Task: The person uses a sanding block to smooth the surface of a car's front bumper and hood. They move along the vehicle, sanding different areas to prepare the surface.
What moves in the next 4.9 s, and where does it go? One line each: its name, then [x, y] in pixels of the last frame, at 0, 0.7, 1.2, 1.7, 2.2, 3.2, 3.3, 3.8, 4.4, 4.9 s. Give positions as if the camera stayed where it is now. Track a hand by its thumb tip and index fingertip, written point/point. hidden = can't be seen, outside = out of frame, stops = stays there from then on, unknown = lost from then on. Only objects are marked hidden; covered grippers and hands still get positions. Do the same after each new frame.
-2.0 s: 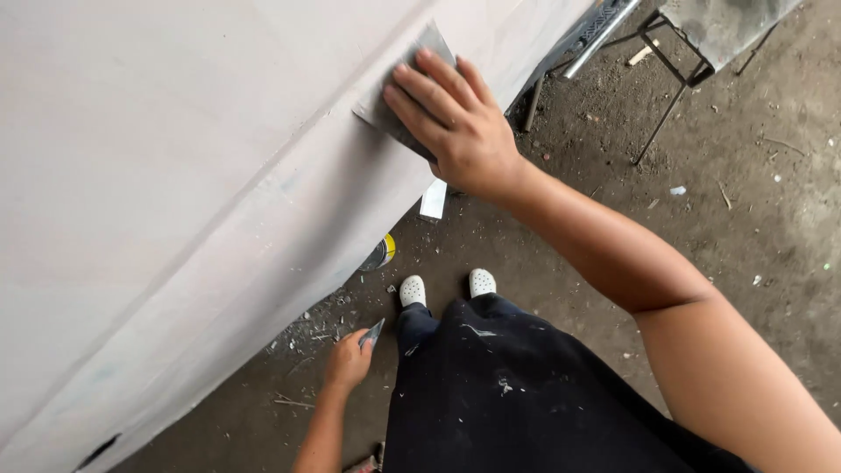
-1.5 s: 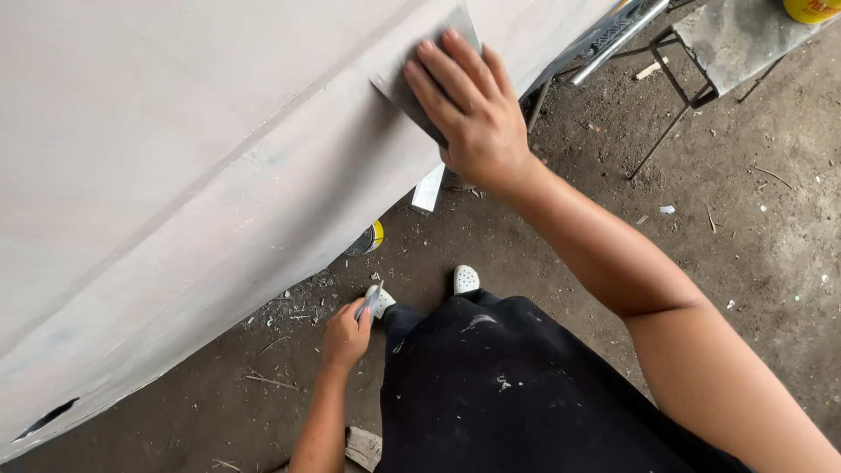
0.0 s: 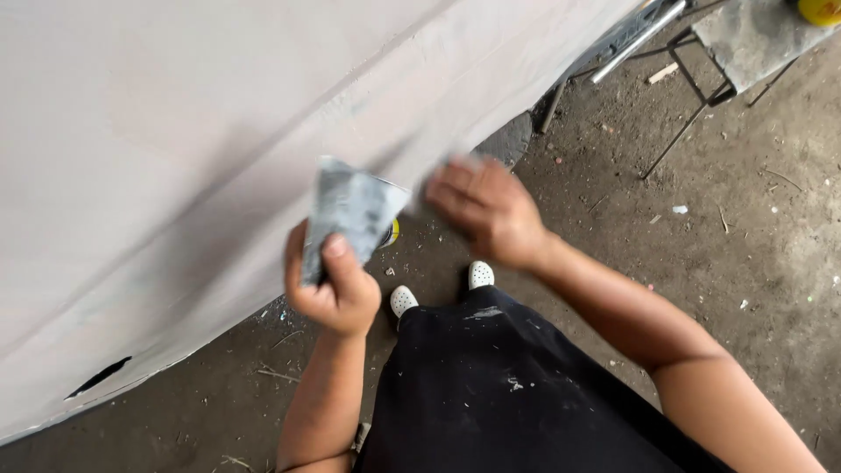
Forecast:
dark rectangular metal putty spreader: [444, 188] [479, 83] [444, 226] [363, 232] [416, 148] [438, 97] [437, 83] [442, 138] [433, 149] [402, 129]
light gray tapered metal putty scraper: [347, 214] [309, 251] [358, 210] [281, 196] [240, 203] [264, 200] [270, 202] [261, 203] stops
left hand: [338, 233]/[332, 213] [289, 270]/[285, 249] [328, 212]/[335, 202] [258, 208]/[252, 184] [209, 210]/[213, 189] [236, 209]/[243, 192] [245, 209]/[256, 197] [235, 215]/[244, 195] [226, 216]/[230, 191] [231, 218]/[233, 198]
right hand: [439, 214]/[428, 193] [475, 111]/[455, 76] [463, 247]/[429, 208] [381, 261]/[353, 226] [426, 143]/[422, 142] [453, 87]/[449, 91] [457, 71]/[453, 72] [451, 135]/[448, 130] [444, 149]/[445, 133] [412, 122]/[405, 121]

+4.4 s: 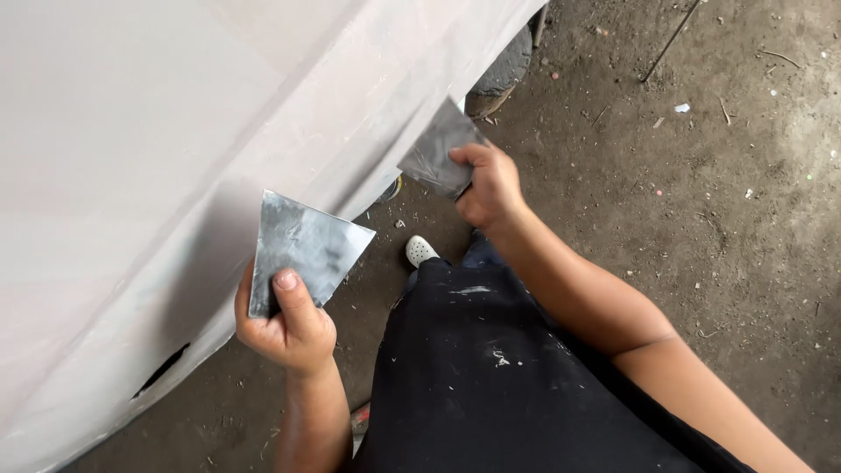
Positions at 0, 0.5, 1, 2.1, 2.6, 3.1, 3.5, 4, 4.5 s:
dark rectangular metal putty spreader: [444, 150] [414, 139] [428, 223] [549, 62] outside [544, 5] outside outside outside
light gray tapered metal putty scraper: [304, 250] [303, 251] [339, 238] [437, 172] [433, 172] [423, 175] [419, 190] stops
left hand: [283, 272]/[276, 245] [284, 271]/[276, 249] [312, 254]/[294, 232] [428, 174]/[419, 163] [424, 177]/[414, 166] [417, 179]/[407, 169] [412, 195]/[403, 184] stops
right hand: [457, 148]/[451, 131] [424, 130]/[414, 130] [445, 246]/[415, 212] [565, 56]/[546, 52] [575, 10]/outside outside/[545, 4] outside [536, 7]/outside [531, 12]/outside

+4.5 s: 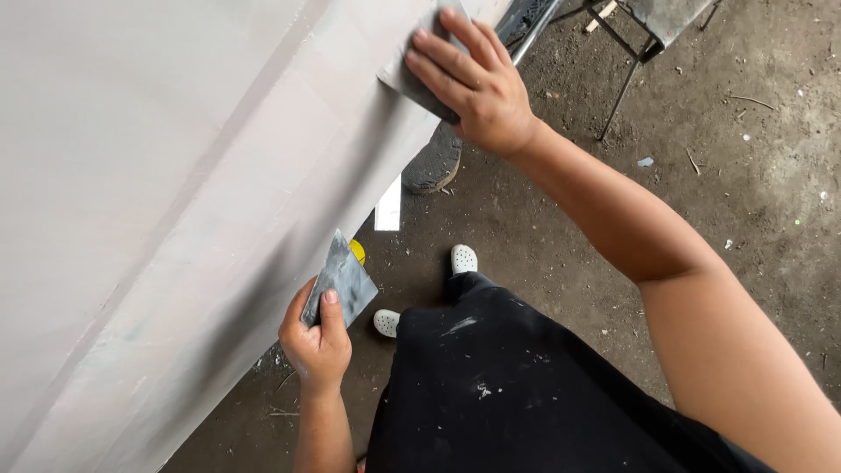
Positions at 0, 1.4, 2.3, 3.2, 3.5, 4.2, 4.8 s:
dark rectangular metal putty spreader: [424, 68] [408, 253] outside [453, 49] [351, 278] [399, 315] [571, 17]
light gray tapered metal putty scraper: [340, 280] [313, 291] [338, 290] [326, 287] [302, 283] [331, 311] [354, 338]
left hand: [329, 289]/[324, 278] [295, 309]/[292, 282] [323, 303]/[322, 277] [308, 300]/[309, 277] [284, 296]/[288, 273] [306, 324]/[302, 295] [338, 353]/[329, 326]
right hand: [441, 93]/[408, 57] [438, 275]/[388, 246] outside [463, 83]/[445, 31] [386, 292]/[334, 269] [416, 339]/[381, 318] [556, 35]/outside

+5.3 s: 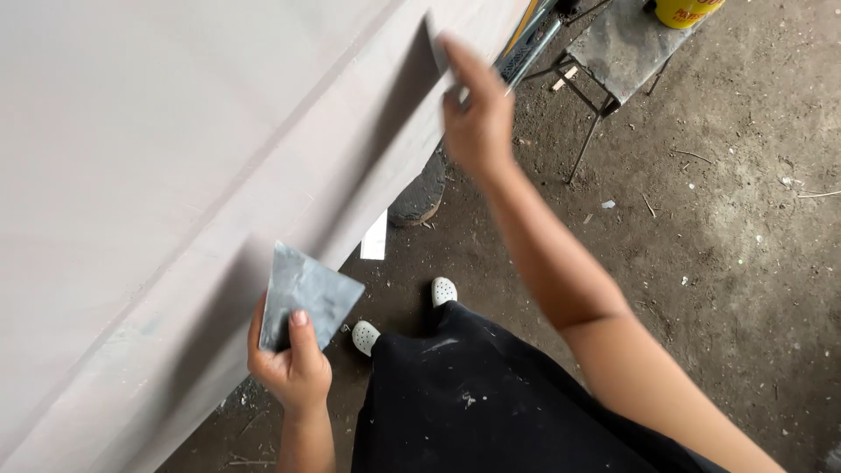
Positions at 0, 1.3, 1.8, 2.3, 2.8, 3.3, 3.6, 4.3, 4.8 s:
dark rectangular metal putty spreader: [447, 63] [469, 71] [466, 64] [432, 126] [458, 95] [491, 267] [483, 290] [301, 300] [276, 228]
light gray tapered metal putty scraper: [306, 297] [326, 321] [328, 318] [341, 323] [414, 342] [437, 310] [447, 304] [367, 465] [337, 443]
left hand: [296, 311]/[282, 285] [317, 333]/[309, 313] [319, 327]/[309, 306] [335, 329]/[323, 309] [418, 350]/[400, 338] [418, 331]/[415, 318] [457, 309]/[437, 302] [367, 468]/[359, 462] [332, 448]/[322, 441]
right hand: [453, 83]/[446, 40] [466, 73]/[468, 66] [462, 82]/[454, 43] [435, 137]/[422, 110] [463, 116]/[455, 82] [500, 273]/[466, 273] [491, 286]/[471, 304] [322, 308]/[279, 318] [290, 227]/[242, 223]

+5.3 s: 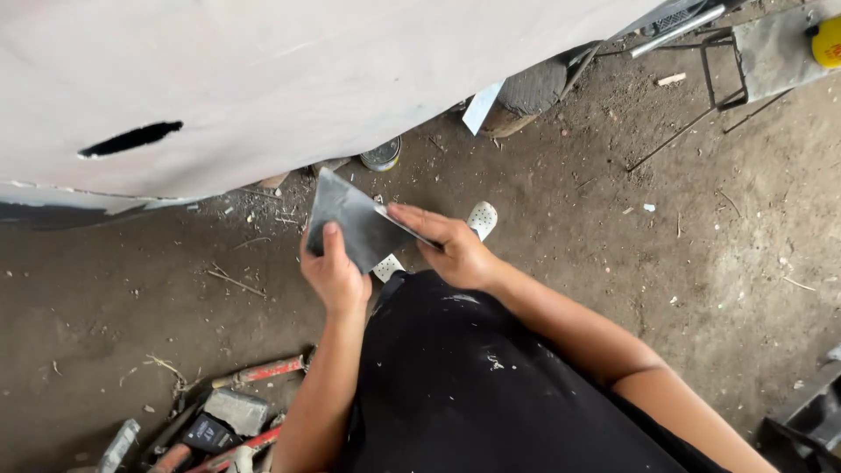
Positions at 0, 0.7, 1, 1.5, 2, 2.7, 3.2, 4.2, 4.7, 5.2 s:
dark rectangular metal putty spreader: [413, 229] [440, 220] [451, 229] [496, 151] [490, 173] [509, 60] [517, 55] hidden [483, 75] [408, 36]
light gray tapered metal putty scraper: [351, 223] [403, 216] [384, 208] [436, 186] [418, 159] [383, 76] [379, 82] [380, 84] [377, 88] [320, 90]
left hand: [329, 230]/[327, 218] [399, 225]/[392, 209] [376, 219]/[370, 205] [414, 190]/[413, 176] [398, 152]/[389, 134] [374, 68]/[369, 60] [367, 71]/[365, 67] [366, 70]/[367, 79] [365, 76]/[367, 82] [309, 82]/[311, 80]
right hand: [429, 245]/[395, 210] [446, 243]/[427, 217] [476, 243]/[449, 219] [513, 164]/[492, 141] [492, 189]/[484, 148] [504, 76]/[511, 53] [543, 51]/[526, 52] unknown

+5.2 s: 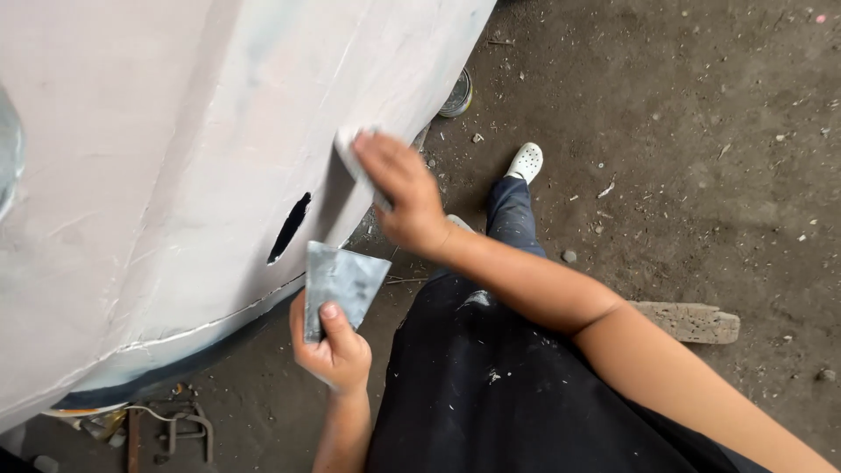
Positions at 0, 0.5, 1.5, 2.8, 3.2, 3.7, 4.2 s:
dark rectangular metal putty spreader: [363, 166] [436, 261] hidden [344, 348] [338, 368] [302, 388] [289, 403]
light gray tapered metal putty scraper: [342, 285] [370, 281] [340, 393] [226, 397] [188, 406] [175, 420] [179, 428]
left hand: [331, 294]/[330, 280] [347, 290]/[341, 269] [333, 407]/[325, 391] [204, 401]/[214, 381] [166, 409]/[181, 389] [154, 423]/[172, 402] [158, 431]/[174, 409]
right hand: [393, 179]/[365, 132] [469, 287]/[422, 262] [370, 272]/[338, 252] [350, 365]/[341, 334] [335, 387]/[331, 358] [304, 404]/[300, 379] [291, 418]/[285, 395]

